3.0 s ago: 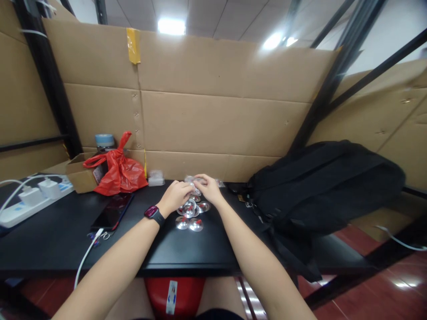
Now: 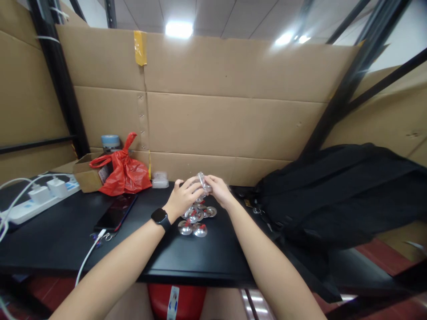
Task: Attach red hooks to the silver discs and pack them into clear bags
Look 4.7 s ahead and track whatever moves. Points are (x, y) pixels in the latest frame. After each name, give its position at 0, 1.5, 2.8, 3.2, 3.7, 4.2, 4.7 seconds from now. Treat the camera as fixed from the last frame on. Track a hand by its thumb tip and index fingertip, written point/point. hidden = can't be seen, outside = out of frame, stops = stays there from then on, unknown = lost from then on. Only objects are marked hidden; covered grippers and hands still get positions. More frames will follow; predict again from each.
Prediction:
small clear plastic bag: (203, 183) (161, 176) stops
small clear plastic bag: hidden (206, 189) (195, 193) (197, 189) (198, 188) (197, 182) (193, 185)
left hand: (198, 194)/(203, 193) (165, 188)/(165, 180) (166, 186)/(165, 182) (169, 188)/(170, 180) (194, 193)/(195, 197) (188, 189)/(189, 185) (190, 194)/(193, 194)
right hand: (204, 177)/(204, 183) (209, 187)/(206, 186) (197, 186)/(195, 183) (200, 182)/(199, 177) (202, 179)/(201, 174) (201, 185)/(207, 172) (194, 189)/(195, 178)

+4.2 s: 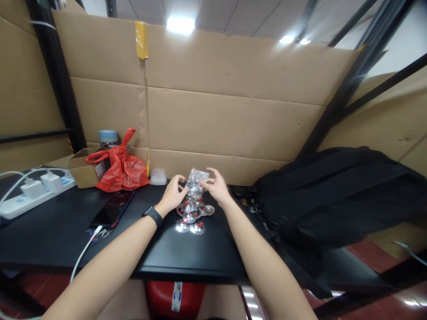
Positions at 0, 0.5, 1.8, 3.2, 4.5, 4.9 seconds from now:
small clear plastic bag: (196, 180) (192, 182) (160, 174) hidden (158, 175) hidden
small clear plastic bag: hidden hidden (207, 192) (200, 184) (193, 178) (165, 178)
left hand: (187, 187)/(188, 183) (188, 192)/(191, 192) (164, 186)/(163, 182) (166, 183)/(170, 175) (192, 189)/(194, 189) (166, 184)/(168, 186)
right hand: (200, 183)/(206, 170) (193, 187)/(195, 176) (211, 196)/(206, 188) (209, 172)/(208, 177) (195, 186)/(196, 180) (211, 181)/(211, 179)

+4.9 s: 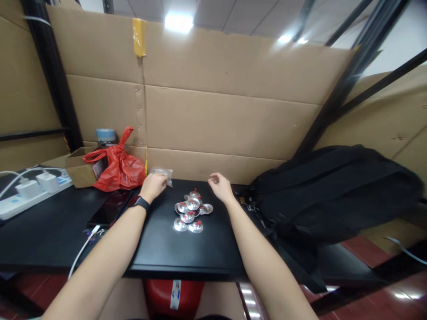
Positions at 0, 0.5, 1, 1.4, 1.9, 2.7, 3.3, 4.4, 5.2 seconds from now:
small clear plastic bag: hidden (217, 183) (217, 183) (217, 183) (215, 185) (201, 182) (200, 178) (166, 174) (159, 172)
left hand: (164, 183)/(166, 185) (164, 178)/(161, 176) (154, 174)/(157, 173) (157, 178)/(160, 176) (164, 179)/(162, 182) (161, 183)/(164, 179) (162, 182)/(164, 178) (163, 184)/(167, 185) (164, 182)/(162, 182)
right hand: (209, 180)/(209, 178) (216, 192)/(213, 183) (216, 193)/(213, 187) (216, 193)/(213, 187) (216, 192)/(212, 186) (206, 175)/(208, 176) (211, 169)/(208, 171) (202, 179)/(199, 181) (196, 191)/(191, 192)

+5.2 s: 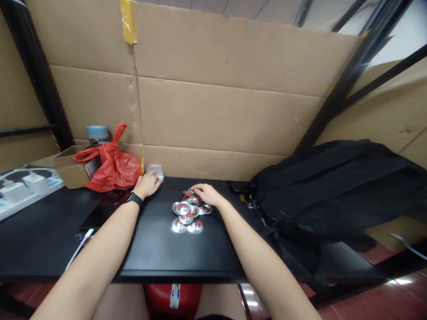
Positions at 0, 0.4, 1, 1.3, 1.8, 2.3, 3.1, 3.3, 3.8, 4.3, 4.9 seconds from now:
silver disc: (191, 193) (194, 183) (190, 185) (205, 186) (206, 188) (207, 189) (209, 190) hidden hidden hidden hidden
silver disc: hidden hidden hidden (185, 196) (184, 196) (183, 188) (204, 181) (209, 189) hidden hidden hidden
silver disc: hidden hidden hidden hidden hidden hidden (197, 197) (197, 197) (199, 195) (193, 185) (207, 181)
small red hook: hidden (190, 181) (186, 184) (177, 186) hidden hidden hidden hidden hidden hidden hidden
small red hook: hidden hidden hidden hidden (185, 195) (185, 187) (180, 187) (179, 189) (175, 191) hidden hidden
small red hook: hidden hidden hidden hidden hidden hidden hidden hidden (199, 192) (190, 182) (179, 185)
left hand: (161, 181)/(159, 181) (177, 183)/(179, 183) (184, 185)/(186, 187) (173, 185)/(175, 186) (182, 195)/(189, 197) (181, 187)/(183, 188) (176, 186)/(176, 187) (176, 190)/(178, 187) (172, 191)/(170, 193) (187, 184)/(189, 183) (177, 185)/(177, 186)
right hand: (195, 190)/(190, 191) (191, 187)/(189, 179) (186, 191)/(185, 181) (203, 191)/(201, 187) (205, 190)/(204, 186) (194, 189)/(193, 178) (206, 180)/(207, 178) (216, 188)/(212, 186) (200, 194)/(198, 194) (192, 181)/(194, 182) (198, 183)/(203, 180)

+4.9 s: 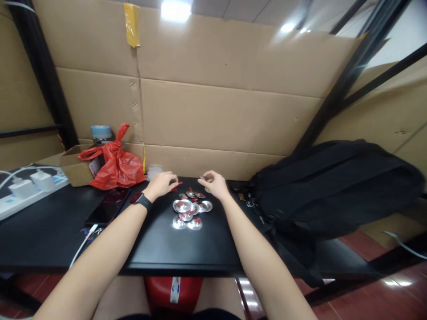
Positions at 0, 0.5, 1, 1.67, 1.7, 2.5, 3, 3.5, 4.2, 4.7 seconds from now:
silver disc: (207, 180) (210, 189) hidden hidden hidden hidden hidden hidden hidden hidden
silver disc: (191, 194) (191, 194) (190, 194) (192, 183) (192, 183) (211, 190) hidden hidden hidden hidden
silver disc: (199, 196) (199, 196) (199, 196) (199, 196) (199, 196) (199, 196) (201, 194) (199, 184) (209, 179) (211, 189)
small red hook: hidden (190, 189) (190, 191) (187, 180) (187, 181) (173, 189) hidden hidden hidden hidden
small red hook: hidden hidden hidden hidden hidden hidden (199, 193) (195, 181) (176, 182) (174, 189)
left hand: (178, 184)/(178, 184) (171, 186)/(175, 188) (174, 189)/(174, 190) (187, 184)/(187, 184) (188, 185)/(188, 185) (172, 185)/(172, 189) (174, 186)/(174, 189) (184, 186)/(187, 185) (173, 184)/(174, 185) (171, 185)/(175, 187)
right hand: (199, 181)/(203, 179) (207, 187)/(208, 191) (190, 193)/(187, 193) (187, 189)/(187, 181) (186, 189)/(187, 181) (208, 191)/(207, 191) (205, 191)/(200, 190) (196, 182)/(196, 183) (203, 181)/(205, 178) (209, 192)/(208, 189)

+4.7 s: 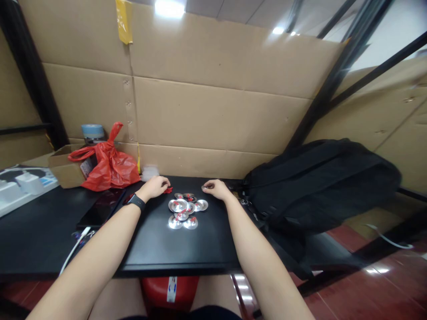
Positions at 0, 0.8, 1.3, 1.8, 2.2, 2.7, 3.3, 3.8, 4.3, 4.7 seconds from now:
silver disc: (189, 196) (188, 188) (183, 188) (205, 189) (204, 188) hidden hidden hidden hidden hidden
silver disc: (179, 196) (179, 196) (179, 196) (179, 196) (179, 195) (178, 196) (186, 186) (204, 178) (206, 187) hidden
small red hook: hidden (186, 189) (179, 184) (170, 188) hidden hidden hidden hidden hidden hidden
small red hook: hidden hidden hidden hidden (182, 195) (181, 196) (185, 184) (170, 182) (171, 188) (170, 189)
left hand: (167, 185)/(170, 187) (183, 188)/(188, 188) (176, 181)/(176, 184) (169, 185)/(170, 188) (179, 196)/(183, 197) (178, 197)/(181, 199) (184, 186)/(186, 185) (168, 182)/(169, 183) (170, 186)/(171, 189) (171, 184)/(172, 186)
right hand: (204, 191)/(203, 188) (188, 188)/(186, 188) (186, 188)/(185, 189) (209, 185)/(206, 185) (207, 182)/(205, 182) (197, 183)/(193, 182) (181, 193)/(180, 179) (197, 185)/(200, 176) (202, 189)/(201, 188) (191, 200)/(187, 194)

